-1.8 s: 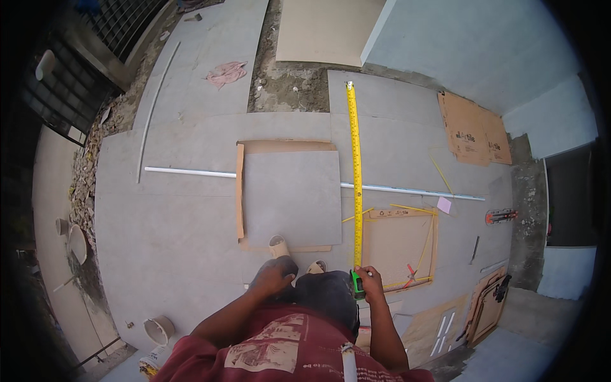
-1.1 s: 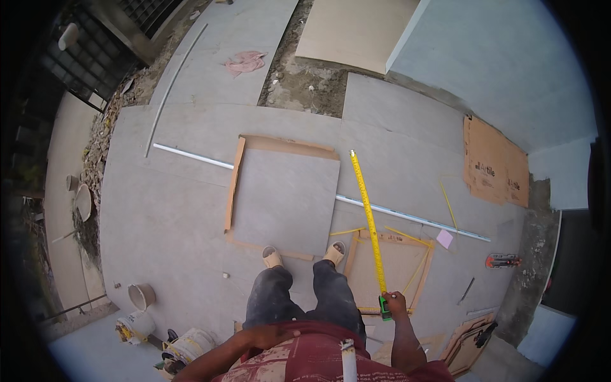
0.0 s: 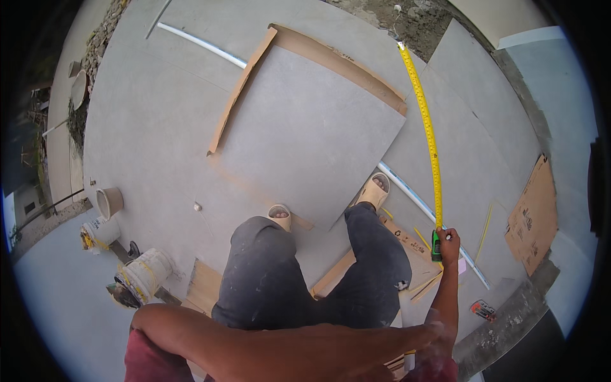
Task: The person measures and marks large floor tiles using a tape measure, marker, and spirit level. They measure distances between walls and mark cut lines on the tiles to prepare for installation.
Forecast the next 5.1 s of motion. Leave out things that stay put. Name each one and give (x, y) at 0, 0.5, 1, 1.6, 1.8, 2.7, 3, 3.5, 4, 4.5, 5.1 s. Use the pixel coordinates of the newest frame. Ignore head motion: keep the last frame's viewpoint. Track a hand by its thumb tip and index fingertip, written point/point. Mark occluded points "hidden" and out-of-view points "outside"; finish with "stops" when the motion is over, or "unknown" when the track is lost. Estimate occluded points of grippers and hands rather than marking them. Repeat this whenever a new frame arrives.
green and black tape measure with yellow blade: (437, 245) (435, 160) (432, 150) (426, 142) (422, 136) stops
black marker with white cap: (449, 237) (441, 154) (438, 144) (429, 134) stops
left hand: outside/(424, 334) (228, 208)/(226, 206) (243, 123)/(235, 116) (349, 101)/(345, 76) (348, 97)/(341, 72) (355, 100)/(342, 74) (357, 100)/(345, 75) (355, 99)/(344, 77) (350, 89)/(345, 75) (361, 85)/(353, 81) (364, 88)/(353, 83)
right hand: (439, 228)/(442, 236) (433, 150)/(440, 153) (429, 145)/(436, 146) (421, 136)/(427, 137) stops

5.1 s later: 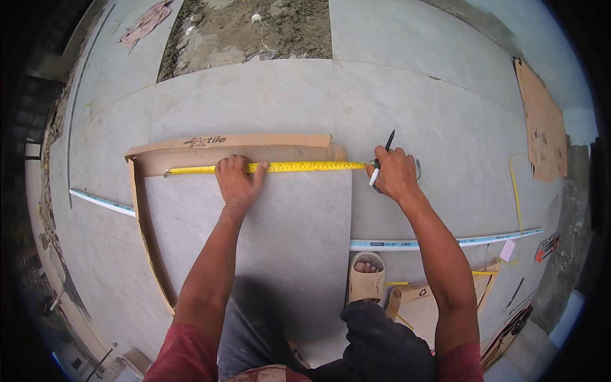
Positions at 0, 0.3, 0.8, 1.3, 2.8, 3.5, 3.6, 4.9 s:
green and black tape measure with yellow blade: (378, 173) (378, 178) (363, 186) stops
black marker with white cap: (382, 159) (379, 164) (351, 162) (203, 197) (189, 198) (231, 207) (229, 206) (223, 202)
left hand: (262, 163)/(245, 165) (264, 164)/(246, 166) (272, 162)/(252, 162) (278, 162)/(258, 161) (285, 163)/(265, 159) (278, 166)/(259, 169) stops
right hand: (371, 169)/(380, 165) (367, 176)/(376, 168) (328, 173)/(333, 150) (197, 201)/(192, 188) (184, 199)/(179, 189) (228, 207)/(221, 196) (227, 206)/(220, 195) (220, 200)/(216, 191)

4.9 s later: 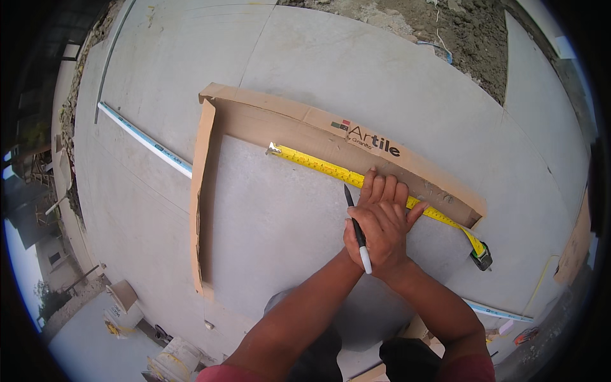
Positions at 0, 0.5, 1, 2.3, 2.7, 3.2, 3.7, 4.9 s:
green and black tape measure with yellow blade: (481, 257) (481, 257) (481, 257) (473, 238) (465, 349) outside outside (218, 161)
black marker with white cap: (357, 229) (365, 224) (370, 232) (483, 239) (485, 345) outside outside (469, 254)
left hand: (424, 206)/(398, 196) (428, 203)/(404, 188) (428, 203)/(407, 190) (277, 325)/(265, 315) (339, 364)/(342, 341) outside outside (248, 165)/(224, 165)
right hand: (350, 223)/(354, 212) (356, 217)/(358, 205) (364, 225)/(364, 213) (470, 246)/(485, 232) (459, 353)/(479, 333) outside outside (473, 232)/(470, 232)

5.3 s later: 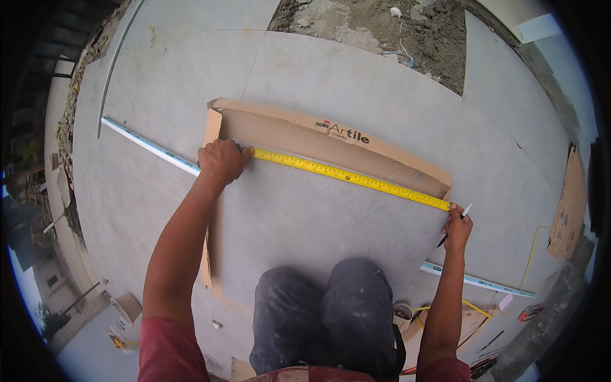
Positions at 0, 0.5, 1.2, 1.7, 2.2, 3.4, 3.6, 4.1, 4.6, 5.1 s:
green and black tape measure with yellow blade: (232, 155) (232, 166) (230, 167) (232, 168) (241, 162) (240, 165) (244, 162) (235, 170) (229, 171) (227, 172)
black marker with white cap: (454, 225) (458, 215) (364, 186) (367, 183) (306, 164) (449, 210) (470, 210) (464, 225) stops
left hand: (249, 151)/(231, 164) (250, 152)/(232, 165) (253, 151)/(234, 161) (255, 151)/(235, 160) (254, 149)/(240, 156) (252, 152)/(242, 156) (256, 149)/(240, 157) (254, 155)/(235, 163) (250, 157)/(233, 163) (250, 158)/(231, 166)
right hand: (455, 204)/(450, 206) (479, 199)/(463, 195) (346, 177)/(345, 173) (349, 174)/(348, 168) (287, 159)/(289, 156) (442, 190)/(436, 193) (465, 203)/(465, 206) (455, 214)/(449, 222) stops

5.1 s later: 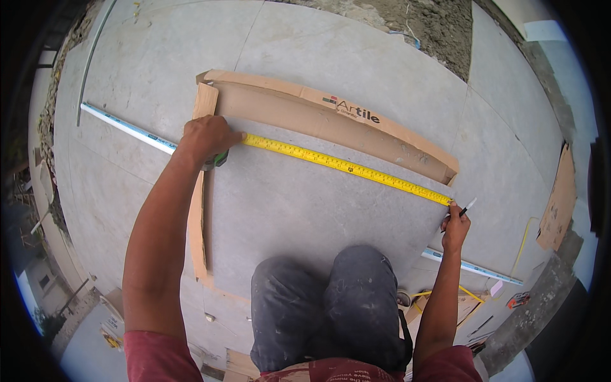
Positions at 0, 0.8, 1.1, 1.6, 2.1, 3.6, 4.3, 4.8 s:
green and black tape measure with yellow blade: (217, 154) (217, 154) (216, 156) (216, 157) (219, 154) (215, 208) (229, 245) (234, 232)
black marker with white cap: (460, 214) (384, 171) (369, 168) (373, 169) (305, 142) (404, 311) (470, 346) (400, 343)
left hand: (242, 138)/(221, 147) (244, 136)/(220, 145) (243, 141)/(223, 148) (246, 139)/(223, 147) (245, 141)/(232, 141) (240, 199)/(237, 193) (236, 232)/(208, 221) (244, 219)/(224, 208)
right hand: (454, 202)/(446, 206) (368, 159)/(363, 156) (350, 163)/(348, 159) (352, 161)/(350, 156) (285, 140)/(285, 138) (393, 304)/(395, 300) (477, 344)/(473, 333) (401, 340)/(395, 340)

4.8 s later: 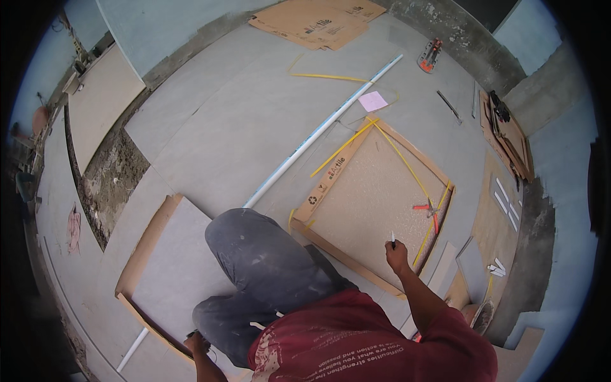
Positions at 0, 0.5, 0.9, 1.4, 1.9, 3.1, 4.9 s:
black marker with white cap: (393, 241) (305, 159) (166, 165) (121, 271) (130, 340) hidden (200, 241)
red spirit level: hidden hidden (406, 342) (406, 342) (406, 342) (393, 348) (133, 303)
left hand: (200, 330)/(192, 337) (238, 349)/(232, 354) (324, 366)/(331, 367) (313, 346)/(320, 345) (361, 292)/(370, 287) (391, 336)/(394, 340) (190, 262)/(181, 254)
right hand: (387, 240)/(389, 247) (291, 166)/(296, 170) (155, 183)/(159, 176) (125, 289)/(119, 278) (144, 351)/(141, 341) unknown

